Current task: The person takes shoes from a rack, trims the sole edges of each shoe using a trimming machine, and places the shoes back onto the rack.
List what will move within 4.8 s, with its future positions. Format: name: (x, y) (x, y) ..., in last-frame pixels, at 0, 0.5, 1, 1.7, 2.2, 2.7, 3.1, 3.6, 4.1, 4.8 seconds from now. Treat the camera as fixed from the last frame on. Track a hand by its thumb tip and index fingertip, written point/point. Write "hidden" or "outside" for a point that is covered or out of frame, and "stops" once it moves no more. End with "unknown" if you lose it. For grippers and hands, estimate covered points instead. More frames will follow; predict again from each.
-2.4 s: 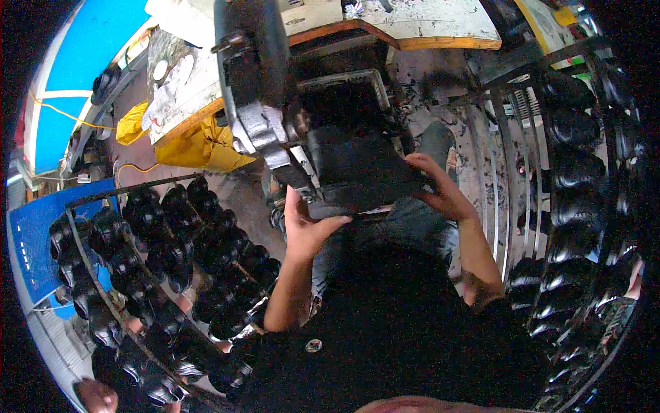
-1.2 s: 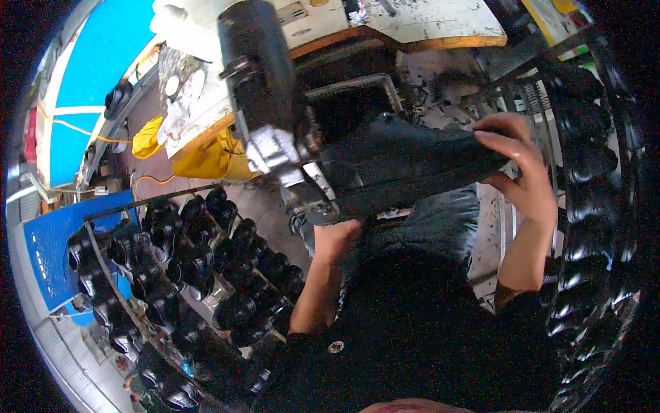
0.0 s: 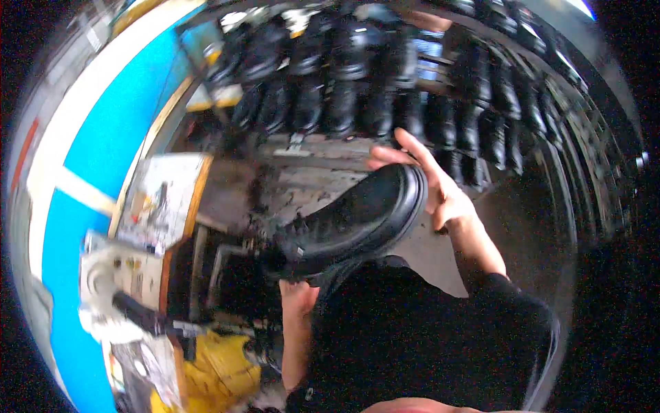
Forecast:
black leather shoe: (349, 222) (254, 308) (232, 304) (246, 305) (484, 108) (443, 81) hidden hidden hidden hidden
black leather shoe: hidden hidden hidden hidden hidden (480, 81) (438, 107) (249, 276) (241, 276) (226, 300)
left hand: (313, 279)/(301, 258) (253, 319)/(224, 312) (246, 328)/(214, 325) (252, 312)/(228, 307) (313, 276)/(308, 260) (308, 281)/(302, 266) (308, 273)/(303, 259) (250, 323)/(222, 324) (256, 321)/(225, 330) (240, 354)/(226, 361)
right hand: (450, 231)/(399, 129) (268, 301)/(245, 287) (252, 298)/(216, 303) (254, 304)/(215, 294) (498, 152)/(534, 120) (490, 115)/(493, 90) (458, 150)/(469, 140) (290, 218)/(285, 207) (265, 214)/(257, 198) (239, 259)/(209, 235)

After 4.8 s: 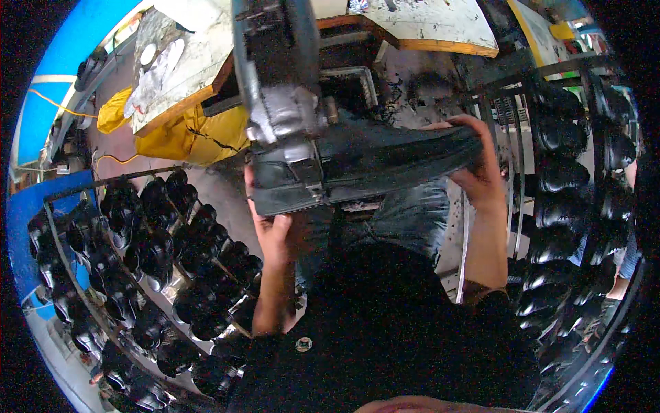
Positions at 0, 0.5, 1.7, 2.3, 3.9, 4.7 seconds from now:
black leather shoe: (366, 165) (304, 173) (344, 170) (399, 139) (337, 173) (391, 173)
left hand: (287, 211)/(250, 176) (244, 208)/(205, 187) (331, 212)/(318, 169) (318, 206)/(301, 169) (327, 219)/(305, 167) (320, 216)/(307, 180)
right hand: (439, 175)/(456, 117) (377, 188)/(380, 136) (355, 198)/(356, 132) (451, 158)/(464, 94) (344, 219)/(352, 130) (454, 193)/(454, 159)

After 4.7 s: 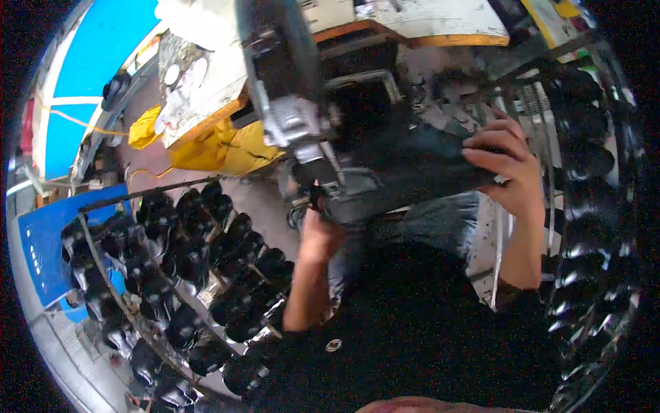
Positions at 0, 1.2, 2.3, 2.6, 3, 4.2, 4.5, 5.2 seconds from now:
black leather shoe: (407, 170) (506, 277) (363, 146) (373, 136) (393, 136) (416, 121) (397, 127) (403, 126)
left hand: (343, 218)/(329, 184) (466, 231)/(488, 215) (364, 167)/(341, 130) (359, 166)/(337, 137) (361, 164)/(346, 137) (362, 165)/(335, 139) (347, 163)/(328, 138) (348, 168)/(326, 142)
right hand: (471, 185)/(466, 150) (503, 357)/(566, 323) (387, 156)/(361, 114) (388, 147)/(352, 112) (419, 154)/(405, 90) (466, 122)/(457, 61) (450, 136)/(436, 82) (452, 136)/(440, 79)

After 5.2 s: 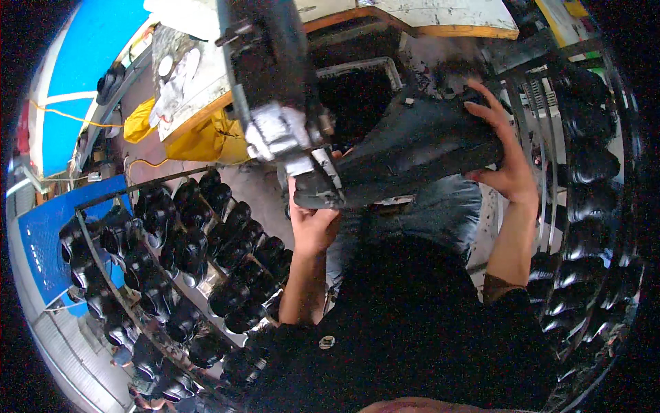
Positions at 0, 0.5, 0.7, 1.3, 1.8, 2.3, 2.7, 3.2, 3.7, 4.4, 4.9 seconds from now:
black leather shoe: (412, 150) (437, 150) (435, 146) (433, 145) (441, 146) (397, 155) (543, 298) (593, 343) (597, 352) hidden hidden
black leather shoe: hidden hidden hidden hidden hidden hidden hidden hidden hidden (432, 165) (450, 144)
left hand: (342, 202)/(319, 164) (369, 195)/(351, 148) (354, 194)/(335, 152) (360, 195)/(339, 147) (356, 195)/(339, 150) (352, 202)/(332, 160) (443, 225)/(459, 215) (444, 244)/(455, 235) (439, 230)/(448, 220) (369, 197)/(335, 141) (375, 185)/(343, 147)
right hand: (469, 173)/(468, 105) (496, 189)/(507, 117) (497, 187)/(502, 110) (485, 182)/(493, 111) (501, 189)/(507, 109) (434, 193)/(443, 125) (524, 340)/(576, 329) (569, 353)/(582, 357) (565, 392)/(566, 407) (512, 185)/(514, 157) (521, 165)/(538, 134)

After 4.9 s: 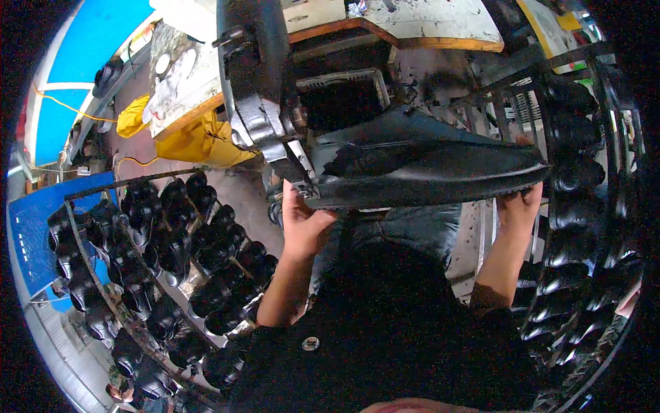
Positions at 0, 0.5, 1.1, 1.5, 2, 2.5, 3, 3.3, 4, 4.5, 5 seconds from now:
black leather shoe: (418, 163) (311, 178) (303, 185) (316, 193) (353, 172) (373, 152) (397, 163) (399, 158) (287, 195) (302, 193) (326, 193)
left hand: (337, 208)/(307, 168) (248, 228)/(220, 179) (309, 225)/(258, 161) (314, 217)/(299, 174) (321, 222)/(304, 170) (297, 214)/(284, 175) (334, 219)/(317, 166) (313, 216)/(301, 181) (224, 222)/(210, 198) (310, 224)/(294, 168) (323, 232)/(292, 185)
right hand: (502, 183)/(523, 148) (407, 188)/(417, 124) (340, 208)/(335, 152) (337, 216)/(325, 159) (395, 197)/(390, 131) (452, 169)/(451, 95) (454, 184)/(471, 121) (462, 188)/(474, 111) (353, 221)/(347, 142) (322, 228)/(298, 152) (376, 221)/(360, 166)

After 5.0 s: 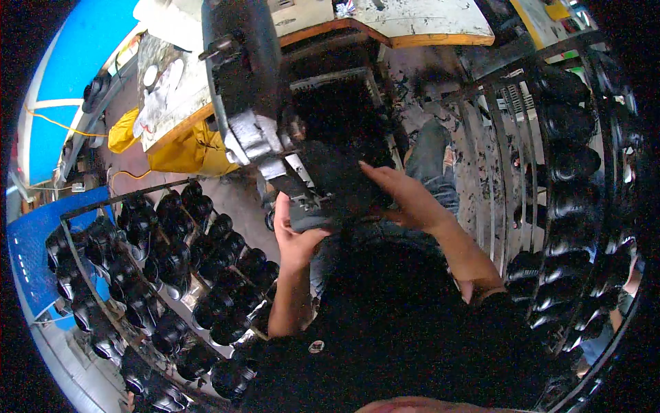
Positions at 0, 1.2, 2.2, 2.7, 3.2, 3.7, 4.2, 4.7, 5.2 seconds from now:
black leather shoe: (335, 188) (351, 182) (373, 174) (377, 161) (409, 166) (488, 200) (499, 240) (556, 333) (569, 309)
left hand: (334, 227)/(299, 183) (333, 223)/(300, 190) (338, 221)/(310, 191) (343, 220)/(319, 189) (364, 233)/(337, 170) (416, 219)/(418, 175) (429, 229)/(454, 189) (478, 195)/(481, 191) (339, 125)/(337, 113)
right hand: (382, 213)/(364, 161) (408, 203)/(384, 157) (442, 195)/(421, 157) (463, 178)/(411, 149) (516, 143)/(481, 96) (575, 219)/(559, 149) (517, 297)/(554, 232) (544, 338)/(541, 363) (547, 306)/(563, 316)

